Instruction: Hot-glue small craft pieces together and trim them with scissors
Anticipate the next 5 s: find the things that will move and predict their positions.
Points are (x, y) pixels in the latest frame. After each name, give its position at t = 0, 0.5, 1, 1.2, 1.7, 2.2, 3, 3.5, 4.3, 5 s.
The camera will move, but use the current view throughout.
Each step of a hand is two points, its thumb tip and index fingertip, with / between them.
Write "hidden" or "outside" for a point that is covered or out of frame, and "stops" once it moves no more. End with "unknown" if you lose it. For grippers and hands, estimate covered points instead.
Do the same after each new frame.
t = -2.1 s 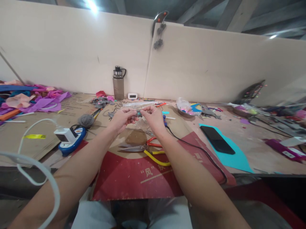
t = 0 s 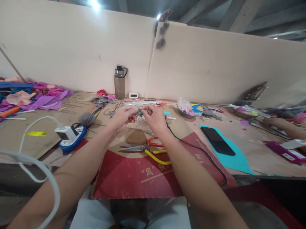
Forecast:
small teal craft piece wrapped in gray yarn: (140, 113) (139, 112) (135, 110) (135, 108) (130, 104) (128, 105) (123, 103) stops
blue hot glue gun: (165, 119) (165, 119) (165, 119) (165, 119) (157, 116) (159, 107) (144, 101) (144, 101) (144, 103) (154, 102)
left hand: (140, 110)/(139, 113) (139, 111)/(137, 112) (136, 109)/(134, 109) (134, 107)/(133, 107) (130, 104)/(128, 103) (128, 104)/(127, 105) (124, 102)/(123, 104) (125, 102)/(124, 103) (125, 103)/(125, 105) (123, 101)/(123, 100)
right hand: (143, 111)/(142, 111) (143, 111)/(142, 107) (142, 108)/(141, 114) (140, 109)/(138, 118) (158, 119)/(162, 119) (159, 113)/(157, 111) (145, 111)/(144, 100) (145, 111)/(145, 100) (145, 112)/(143, 102) (151, 110)/(154, 105)

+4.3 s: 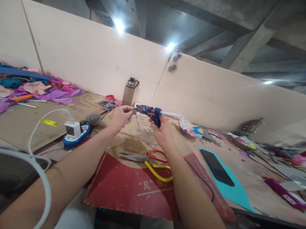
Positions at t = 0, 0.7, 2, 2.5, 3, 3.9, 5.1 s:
small teal craft piece wrapped in gray yarn: (134, 111) (133, 109) (147, 124) (148, 126) (144, 123) stops
blue hot glue gun: (153, 114) (162, 115) (169, 133) stops
left hand: (135, 111)/(135, 112) (134, 109)/(134, 107) (150, 124)/(148, 122) (151, 125)/(148, 125) (145, 121)/(143, 122) (146, 121)/(145, 122) (146, 123)/(144, 125)
right hand: (153, 122)/(152, 113) (158, 122)/(161, 118) (150, 119)/(149, 121) (151, 119)/(150, 122) (148, 120)/(148, 124) (147, 123)/(149, 127) (146, 123)/(147, 122)

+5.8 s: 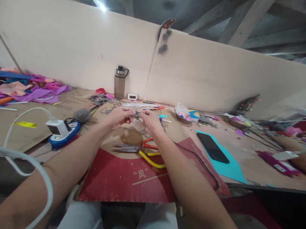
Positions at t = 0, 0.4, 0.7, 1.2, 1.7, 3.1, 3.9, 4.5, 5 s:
small teal craft piece wrapped in gray yarn: (136, 115) (134, 113) (116, 102) (112, 97) (120, 100) (120, 104) stops
blue hot glue gun: (160, 120) (160, 120) (160, 120) (160, 120) (154, 119) (138, 106) stops
left hand: (137, 113)/(136, 115) (134, 112)/(132, 114) (116, 101)/(115, 102) (112, 97)/(109, 98) (120, 99)/(118, 100) (121, 102)/(117, 105) stops
right hand: (139, 114)/(140, 116) (135, 114)/(136, 114) (135, 113)/(132, 116) (140, 126)/(137, 129) (157, 123)/(159, 123) (137, 115)/(136, 110) stops

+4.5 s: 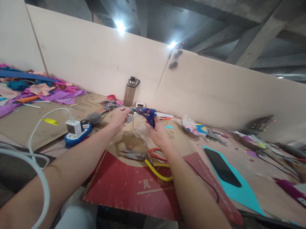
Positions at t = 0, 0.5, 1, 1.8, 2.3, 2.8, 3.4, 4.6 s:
small teal craft piece wrapped in gray yarn: (132, 111) (132, 111) (130, 109) (141, 116) (144, 118) (144, 120) (145, 121) (147, 122)
blue hot glue gun: (149, 114) (149, 114) (162, 113) (170, 133) stops
left hand: (133, 109)/(130, 112) (133, 109)/(130, 112) (130, 108)/(126, 110) (141, 116)/(138, 116) (144, 118)/(140, 118) (144, 119)/(142, 119) (145, 120)/(143, 121) (148, 121)/(146, 122)
right hand: (147, 123)/(147, 118) (147, 123)/(147, 117) (156, 119)/(158, 116) (141, 123)/(146, 117) (148, 120)/(148, 121) (148, 119)/(149, 122) (148, 119)/(147, 120) (151, 120)/(149, 123)

